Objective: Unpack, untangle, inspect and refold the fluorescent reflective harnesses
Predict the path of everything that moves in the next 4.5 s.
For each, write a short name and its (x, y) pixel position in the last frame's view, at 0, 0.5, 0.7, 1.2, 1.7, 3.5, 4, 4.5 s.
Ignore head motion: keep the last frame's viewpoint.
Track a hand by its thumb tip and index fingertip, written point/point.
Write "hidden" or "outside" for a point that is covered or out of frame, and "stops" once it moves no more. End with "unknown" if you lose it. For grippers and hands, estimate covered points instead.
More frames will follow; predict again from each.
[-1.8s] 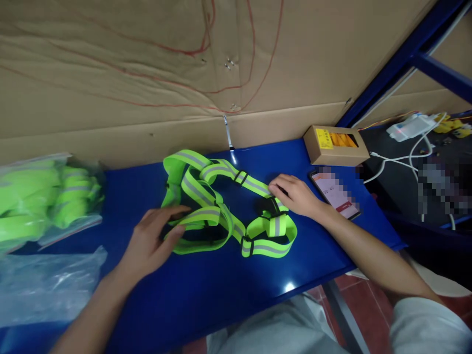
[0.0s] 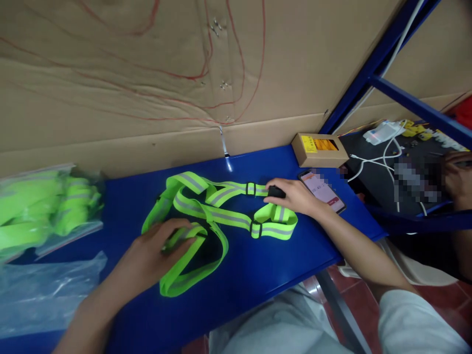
fluorescent green reflective harness: (218, 216) (215, 212) (215, 206) (217, 204) (216, 207) (197, 200) (178, 214) (177, 218)
left hand: (191, 240)/(189, 227) (186, 228)/(182, 205) (197, 228)/(200, 212) (201, 225)/(196, 221) (177, 216)/(173, 210) unknown
right hand: (265, 200)/(265, 190) (256, 201)/(252, 197) (248, 208)/(243, 204) (263, 200)/(256, 196) (278, 176)/(279, 172) (314, 159)/(322, 153) (342, 149)/(338, 146) (317, 146)/(312, 143)

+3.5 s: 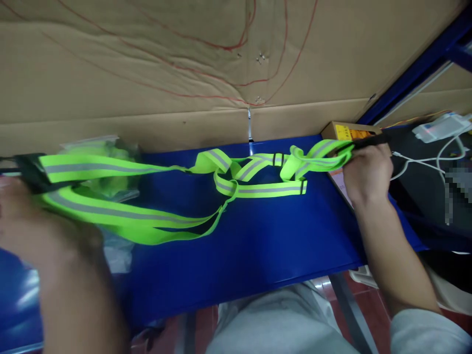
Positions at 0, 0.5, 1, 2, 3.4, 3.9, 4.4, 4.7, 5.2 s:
fluorescent green reflective harness: (221, 182) (211, 189) (211, 193) (222, 196) (232, 194) (238, 197) (236, 194) (238, 197) (240, 196)
right hand: (353, 151)/(364, 145) (394, 141)/(390, 138) (360, 136)/(353, 132) (315, 166)/(320, 137) (276, 164)/(268, 162) (244, 186)/(246, 168) (265, 167)/(260, 164) (261, 164)/(259, 175) (265, 171)/(256, 156)

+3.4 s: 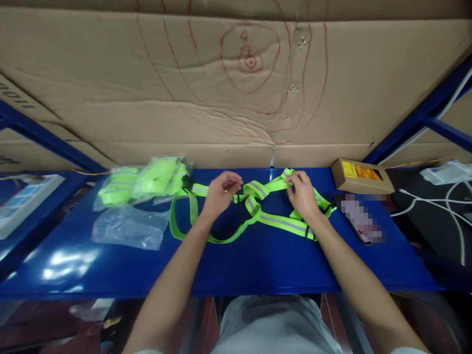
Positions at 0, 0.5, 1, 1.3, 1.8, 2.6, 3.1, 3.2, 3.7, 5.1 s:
fluorescent green reflective harness: (254, 205) (258, 208) (256, 206) (258, 208) (259, 208) (260, 209) (263, 210) (262, 210) (260, 208) (257, 212)
left hand: (242, 185)/(241, 182) (255, 204)/(260, 193) (241, 197)/(250, 197) (249, 202)/(255, 205) (238, 200)/(247, 188) (223, 199)/(231, 189) (243, 200)/(244, 202) (239, 198)/(239, 200) (225, 189)/(226, 192) (201, 182)/(214, 165)
right hand: (291, 186)/(284, 184) (263, 200)/(266, 187) (281, 187)/(277, 185) (279, 184)/(276, 193) (281, 190)/(275, 178) (284, 199)/(279, 191) (289, 193)/(281, 189) (290, 192)/(282, 190) (293, 203)/(287, 197) (304, 192)/(294, 186)

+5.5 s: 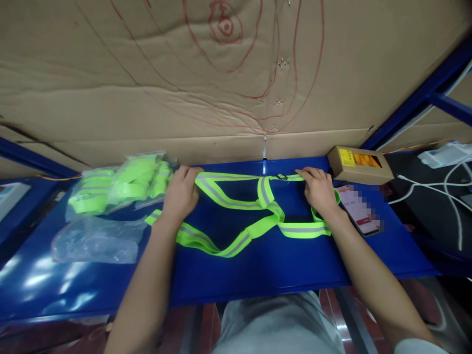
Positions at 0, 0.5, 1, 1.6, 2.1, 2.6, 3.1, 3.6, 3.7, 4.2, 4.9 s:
fluorescent green reflective harness: (251, 209) (251, 212) (252, 209) (253, 207) (252, 212) (253, 210) (252, 209) (256, 187) (252, 181) (231, 152) (195, 148)
left hand: (193, 184)/(204, 170) (200, 192)/(210, 177) (208, 190)/(216, 177) (208, 188)/(215, 175) (208, 191)/(211, 190) (208, 193)/(211, 191) (211, 196)/(211, 193) (219, 177)/(220, 181) (218, 165)/(228, 177) (273, 78)/(259, 122) unknown
right hand: (308, 182)/(296, 171) (294, 184)/(287, 176) (281, 200)/(276, 195) (283, 199)/(277, 200) (273, 218)/(272, 205) (282, 208)/(275, 193) (281, 228)/(272, 200) (271, 166)/(257, 131) (262, 150)/(250, 105) unknown

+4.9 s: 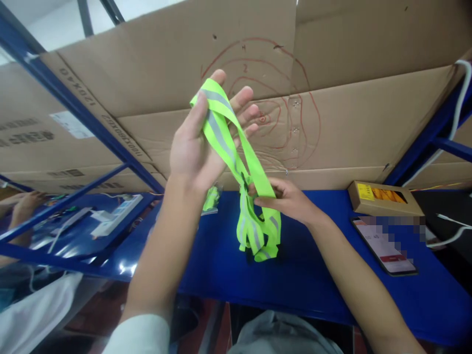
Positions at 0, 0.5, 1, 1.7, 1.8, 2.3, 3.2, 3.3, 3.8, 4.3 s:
fluorescent green reflective harness: (243, 177) (234, 169) (229, 175) (251, 202) (255, 205) (267, 208) (266, 215) (266, 215) (266, 214) (260, 217)
left hand: (212, 80)/(231, 76) (189, 76)/(206, 74) (188, 106)/(195, 100) (218, 193)/(213, 179) (222, 197)/(217, 183) (229, 195)/(236, 195) (293, 210)/(290, 198) (290, 210)/(286, 199) (268, 213)/(268, 204) (272, 209)/(275, 199)
right hand: (253, 203)/(247, 192) (265, 214)/(258, 202) (276, 200)/(276, 202) (300, 187)/(299, 179) (299, 194)/(296, 186) (307, 182)/(309, 186) (286, 195)/(295, 198) (287, 195)/(296, 198) (319, 197)/(329, 198) (274, 196)/(275, 198)

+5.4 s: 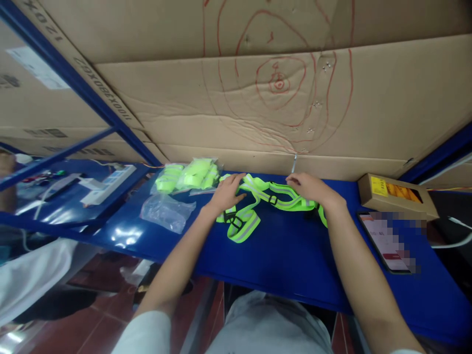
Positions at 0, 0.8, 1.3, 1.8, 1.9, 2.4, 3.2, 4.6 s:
fluorescent green reflective harness: (262, 200) (283, 192) (305, 167) (287, 168) (288, 172) (271, 167) (292, 179) (281, 199)
left hand: (244, 195)/(246, 178) (293, 152)/(322, 126) (310, 67)/(329, 58) (320, 68)/(331, 56) (329, 70)/(330, 76) (265, 51)/(267, 62) (365, 60)/(358, 83) (250, 162)/(255, 175)
right hand: (286, 187)/(283, 187) (292, 184)/(281, 175) (310, 205)/(298, 199) (297, 164)/(293, 141) (293, 159)/(291, 140) (272, 175)/(283, 174) (271, 189)/(271, 161) (291, 169)/(300, 162)

